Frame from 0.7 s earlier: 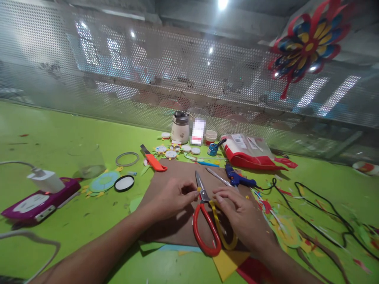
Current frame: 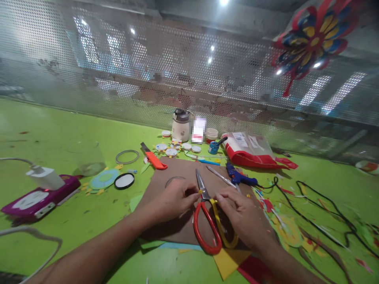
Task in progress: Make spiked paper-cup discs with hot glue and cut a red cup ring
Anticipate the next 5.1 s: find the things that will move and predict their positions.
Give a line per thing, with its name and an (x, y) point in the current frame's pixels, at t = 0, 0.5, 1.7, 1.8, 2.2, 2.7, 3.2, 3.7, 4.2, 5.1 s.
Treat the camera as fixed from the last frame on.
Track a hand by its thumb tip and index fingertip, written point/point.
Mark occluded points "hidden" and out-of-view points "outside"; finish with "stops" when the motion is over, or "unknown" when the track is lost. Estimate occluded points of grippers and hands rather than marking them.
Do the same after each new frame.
small bunch of yellow paper pieces: (200, 192) (202, 193) (199, 186) (199, 185) (199, 185) (199, 184) (197, 179) (195, 178) (201, 181) (204, 184)
left hand: (199, 196)/(197, 204) (201, 197)/(202, 204) (202, 190)/(199, 194) (202, 190)/(199, 194) (201, 189)/(199, 194) (202, 189)/(199, 194) (202, 184)/(196, 188) (202, 183)/(195, 187) (200, 185)/(202, 189) (197, 186)/(201, 188)
right hand: (218, 194)/(215, 205) (217, 198)/(213, 204) (217, 198)/(213, 205) (217, 198)/(212, 204) (218, 198)/(213, 205) (216, 198)/(212, 205) (216, 198)/(212, 205) (216, 198)/(212, 206) (185, 164)/(186, 170) (155, 164)/(162, 166)

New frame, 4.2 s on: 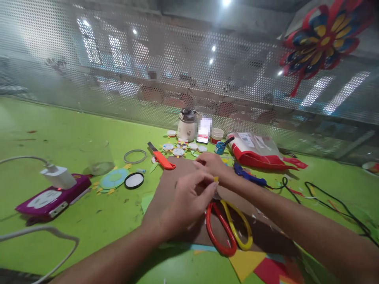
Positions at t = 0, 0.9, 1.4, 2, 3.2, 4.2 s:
orange utility knife: (160, 158) (161, 155) (157, 177) (154, 170) stops
red and white paper-cup disc with green strip: (155, 160) (155, 160) (155, 160) (158, 161) (194, 163) (211, 172)
small bunch of yellow paper pieces: (216, 180) (218, 182) (220, 184) (214, 178) (192, 158) (202, 166)
left hand: (215, 183)/(217, 188) (213, 185)/(217, 187) (216, 190)/(219, 191) (211, 183)/(214, 188) (195, 159)/(189, 156) (210, 169)/(201, 172)
right hand: (195, 163)/(196, 169) (163, 163)/(170, 165) (160, 180)/(170, 178) (160, 166)/(160, 162) (198, 159)/(194, 161) (213, 168)/(212, 159)

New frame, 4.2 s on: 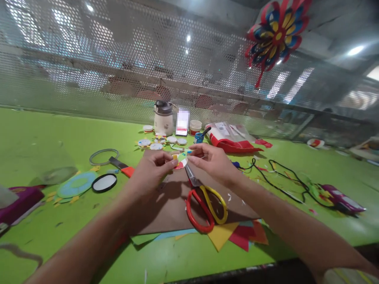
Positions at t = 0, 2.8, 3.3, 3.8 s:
red and white paper-cup disc with green strip: (181, 162) (196, 178) stops
small bunch of yellow paper pieces: (175, 158) hidden hidden (192, 175)
right hand: (187, 159)/(186, 151) (197, 174)/(198, 178) stops

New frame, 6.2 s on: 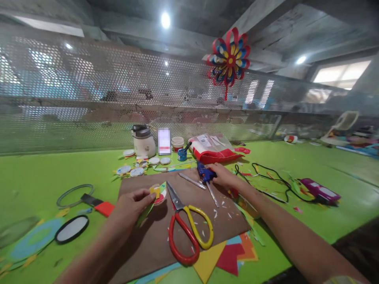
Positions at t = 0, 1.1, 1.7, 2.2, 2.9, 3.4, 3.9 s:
red and white paper-cup disc with green strip: (158, 194) (162, 194) (171, 204) (169, 202) (169, 203) (169, 207) (168, 204)
blue hot glue gun: (205, 173) (206, 176) (203, 189) (201, 192) (199, 195) (198, 199) (199, 198)
small bunch of yellow paper pieces: (155, 192) (159, 194) (168, 202) (166, 201) (166, 202) (168, 205) (164, 203)
left hand: (161, 194)/(158, 201) (166, 204)/(164, 204) (174, 205)/(171, 208) (171, 203)/(170, 209) (170, 202)/(170, 211) stops
right hand: (207, 177)/(206, 170) (213, 185)/(203, 187) (207, 203)/(206, 210) (205, 204)/(200, 208) (202, 206)/(204, 212) (202, 213)/(203, 215) (201, 216)/(200, 212)

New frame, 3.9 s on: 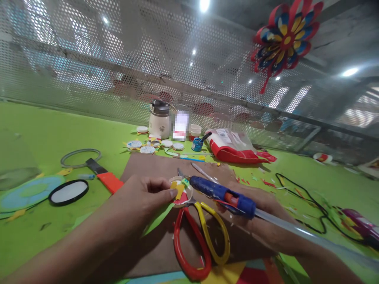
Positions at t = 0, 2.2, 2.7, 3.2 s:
left hand: (184, 193)/(181, 204) (183, 196)/(178, 209) (190, 205)/(186, 212) (190, 198)/(184, 213)
right hand: (226, 221)/(223, 214) (225, 210)/(223, 224) (223, 209)/(222, 223) (222, 209)/(225, 227)

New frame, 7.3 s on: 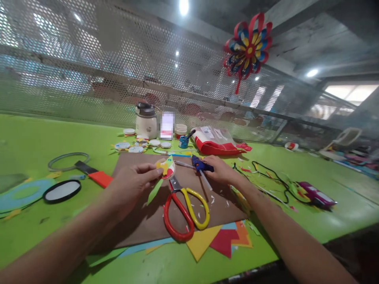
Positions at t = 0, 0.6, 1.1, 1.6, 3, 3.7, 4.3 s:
red and white paper-cup disc with green strip: hidden (175, 180) (181, 188) (182, 191) (181, 203) stops
blue hot glue gun: (201, 165) (193, 159) stops
small bunch of yellow paper pieces: hidden (171, 177) (178, 182) (177, 187) (177, 196) stops
small yellow paper spike: hidden hidden hidden (190, 174) (182, 190) (184, 188) (183, 191)
right hand: (206, 171)/(200, 165) (185, 175)/(184, 176) (181, 184)/(184, 186) (190, 173)/(193, 175) (183, 188)/(186, 191) (186, 184)/(188, 186) (184, 189)/(187, 191)

